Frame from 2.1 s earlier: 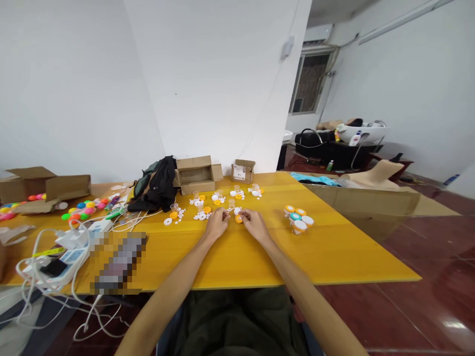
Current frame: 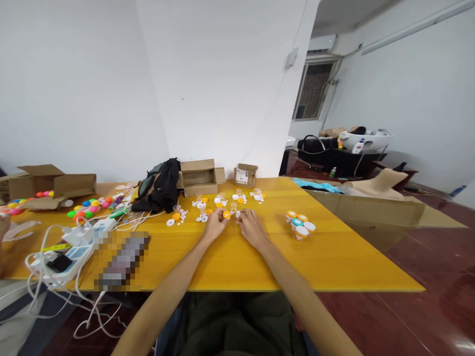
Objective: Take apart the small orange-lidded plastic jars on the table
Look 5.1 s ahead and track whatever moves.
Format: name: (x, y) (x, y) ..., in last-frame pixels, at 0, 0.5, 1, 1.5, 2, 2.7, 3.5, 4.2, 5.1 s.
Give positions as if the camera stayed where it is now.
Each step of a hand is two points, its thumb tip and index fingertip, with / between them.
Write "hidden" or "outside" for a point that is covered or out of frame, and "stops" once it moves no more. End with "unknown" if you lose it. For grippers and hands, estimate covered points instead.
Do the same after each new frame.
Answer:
left hand: (227, 220)/(228, 214) (225, 221)/(228, 215) (226, 221)/(229, 216) (228, 221)/(229, 214) (230, 221)/(230, 215) (230, 221)/(231, 215) (232, 225)/(236, 218) (233, 226)/(236, 222) (235, 218)/(235, 215)

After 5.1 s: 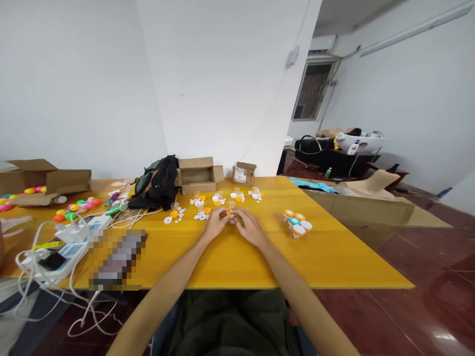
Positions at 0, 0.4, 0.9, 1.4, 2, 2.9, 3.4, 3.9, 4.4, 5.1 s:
orange plastic lid: (229, 213) hidden hidden hidden hidden hidden (243, 216) (242, 216) (242, 217) hidden
left hand: (232, 216)/(233, 214) (233, 221)/(236, 218) (228, 222)/(234, 225) (232, 221)/(235, 225) (231, 221)/(234, 224) (227, 220)/(232, 221) (224, 219)/(229, 214) (230, 219)/(230, 210) (245, 221)/(238, 202) (239, 220)/(238, 206)
right hand: (235, 218)/(228, 215) (241, 215)/(236, 217) (240, 220)/(237, 222) (232, 222)/(230, 223) (232, 223)/(231, 225) (236, 221)/(235, 224) (237, 218)/(239, 212) (237, 219)/(237, 211) (245, 217)/(243, 212) (234, 204)/(230, 205)

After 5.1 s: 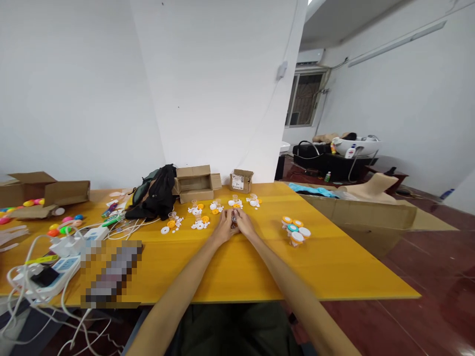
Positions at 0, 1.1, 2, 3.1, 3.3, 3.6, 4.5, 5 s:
small jar with white-topped orange lid: (297, 238) (297, 238) (297, 238) (297, 238) (297, 238) (283, 240) (245, 243) (227, 231)
left hand: (238, 229)/(237, 214) (244, 230)/(233, 206) (235, 243)/(229, 230) (235, 243)/(236, 240) (234, 242)/(235, 239) (238, 244)/(241, 234) (244, 249)/(246, 239) (230, 230)/(230, 229)
right hand: (233, 212)/(229, 214) (235, 211)/(231, 218) (237, 234)/(232, 226) (240, 244)/(235, 234) (238, 243)/(234, 231) (274, 244)/(270, 225) (247, 250)/(242, 239) (223, 237)/(227, 231)

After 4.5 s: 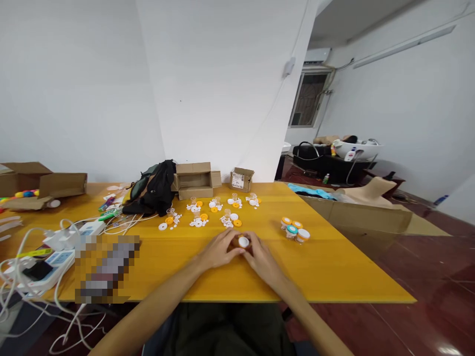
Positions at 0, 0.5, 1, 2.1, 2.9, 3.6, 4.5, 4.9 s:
orange plastic lid: (237, 223) (237, 223) (237, 223) (236, 224) hidden hidden (258, 223) (258, 223)
small jar with white-topped orange lid: (243, 242) (225, 229) (222, 231) (211, 227) (213, 228) stops
left hand: (242, 248)/(244, 238) (229, 229)/(229, 228) (224, 229)/(225, 229) (211, 218)/(210, 227) (213, 222)/(210, 231) (214, 223)/(211, 232) (215, 222)/(213, 232) (216, 223)/(215, 232)
right hand: (244, 249)/(240, 238) (222, 235)/(225, 229) (218, 237)/(222, 235) (227, 223)/(226, 214) (223, 219)/(223, 219) (240, 215)/(241, 216) (228, 226)/(224, 230) (228, 225)/(224, 226)

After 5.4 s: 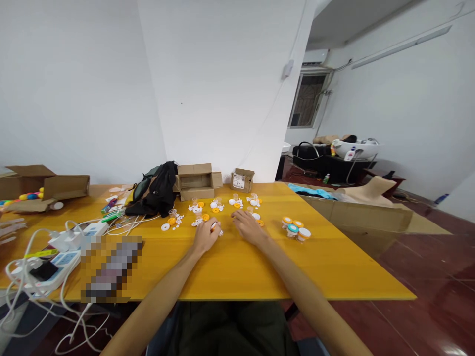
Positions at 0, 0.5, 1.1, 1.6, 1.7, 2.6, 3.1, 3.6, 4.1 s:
left hand: (219, 223)/(219, 232) (220, 224)/(220, 232) (220, 224)/(220, 232) (220, 224)/(220, 232) (220, 224)/(220, 232) (220, 225)/(221, 232) (221, 225)/(221, 233) (222, 225)/(222, 233) (226, 227)/(228, 232)
right hand: (236, 221)/(230, 224) (261, 214)/(254, 214) (250, 214)/(247, 209) (242, 213)/(242, 213) (246, 213)/(245, 213) (258, 209)/(256, 207) (265, 203)/(259, 203) (263, 211)/(258, 209) (229, 220)/(227, 229)

